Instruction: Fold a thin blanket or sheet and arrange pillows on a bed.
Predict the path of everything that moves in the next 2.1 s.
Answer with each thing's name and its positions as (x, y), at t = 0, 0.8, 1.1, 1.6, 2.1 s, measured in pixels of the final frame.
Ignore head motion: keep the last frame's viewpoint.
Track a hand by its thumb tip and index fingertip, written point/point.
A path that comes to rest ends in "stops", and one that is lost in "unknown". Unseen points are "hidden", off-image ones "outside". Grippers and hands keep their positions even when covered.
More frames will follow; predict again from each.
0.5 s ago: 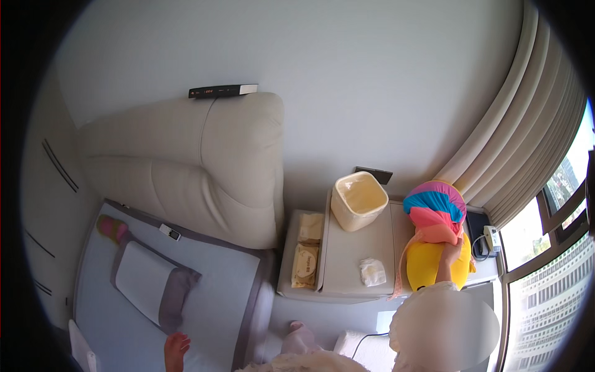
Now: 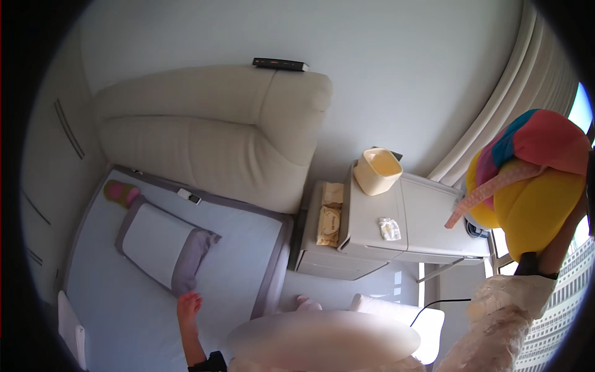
yellow plush toy with colorful striped hat: (528, 181) (216, 234) (207, 250) stops
left hand: (189, 300)/(189, 297) outside outside unknown
right hand: (553, 210)/(557, 206) (223, 295)/(215, 294) (201, 330)/(195, 325) outside outside

